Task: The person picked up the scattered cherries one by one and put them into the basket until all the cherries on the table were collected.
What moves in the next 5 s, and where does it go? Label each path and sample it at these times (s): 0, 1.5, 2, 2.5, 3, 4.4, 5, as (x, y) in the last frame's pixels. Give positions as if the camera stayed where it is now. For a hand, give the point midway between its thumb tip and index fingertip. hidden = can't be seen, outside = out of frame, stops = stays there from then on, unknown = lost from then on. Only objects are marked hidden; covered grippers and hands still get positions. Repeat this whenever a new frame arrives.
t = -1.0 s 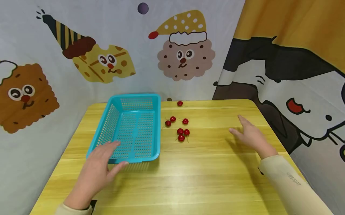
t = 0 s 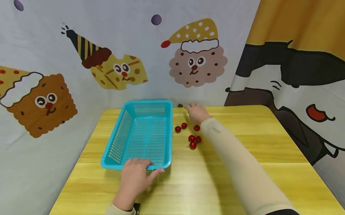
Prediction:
red cherry: hidden hidden (147, 143) (150, 148) (150, 152) hidden (153, 150)
right hand: (187, 110) (177, 108) (143, 145) (150, 153) (151, 153) (148, 150) (148, 136)

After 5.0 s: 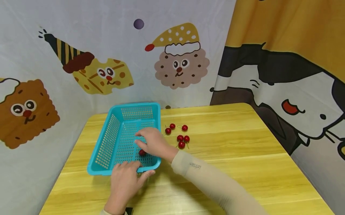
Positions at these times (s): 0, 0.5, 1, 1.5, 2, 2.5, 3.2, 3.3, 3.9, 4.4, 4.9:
red cherry: (182, 145) hidden hidden hidden hidden hidden (190, 140) (189, 139) (134, 136) (133, 146) hidden
right hand: (136, 139) (165, 137) (175, 145) (178, 148) (179, 147) (186, 145) (189, 141) (186, 139) (131, 137) (131, 149) (136, 151)

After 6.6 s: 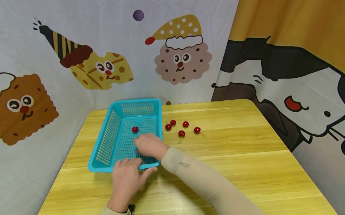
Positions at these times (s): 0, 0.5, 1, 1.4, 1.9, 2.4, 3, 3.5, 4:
right hand: (136, 149) (136, 150) (136, 149) (137, 149) (136, 149) (142, 132) (205, 121) (205, 136) (206, 138)

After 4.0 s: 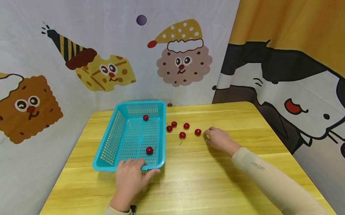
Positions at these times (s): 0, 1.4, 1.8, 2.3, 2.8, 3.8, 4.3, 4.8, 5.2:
red cherry: (198, 132) (187, 132) (185, 133) (153, 130) (140, 151) hidden hidden hidden hidden
right hand: (206, 139) (188, 133) (185, 135) (150, 132) (137, 154) (140, 155) stops

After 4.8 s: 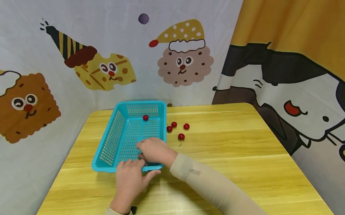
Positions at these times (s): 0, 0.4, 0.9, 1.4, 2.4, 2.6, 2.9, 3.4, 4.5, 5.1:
red cherry: (187, 127) (187, 127) (187, 127) (187, 127) (187, 127) (187, 127) (187, 127) (187, 127) (187, 126) (156, 119)
right hand: (140, 155) (140, 155) (136, 150) (147, 138) (195, 132) (195, 132) (193, 133) (194, 135) (187, 126) (154, 120)

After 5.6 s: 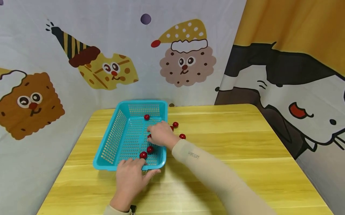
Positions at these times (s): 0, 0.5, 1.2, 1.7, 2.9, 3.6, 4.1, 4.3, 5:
red cherry: (150, 137) hidden hidden hidden (157, 140) (157, 140) (157, 140) hidden hidden
red cherry: (182, 137) (182, 137) (182, 137) (182, 137) (182, 137) (181, 137) (156, 119) (141, 134) (144, 141)
right hand: (148, 136) (148, 136) (147, 135) (147, 135) (182, 127) (180, 138) (153, 120) (138, 134) (142, 142)

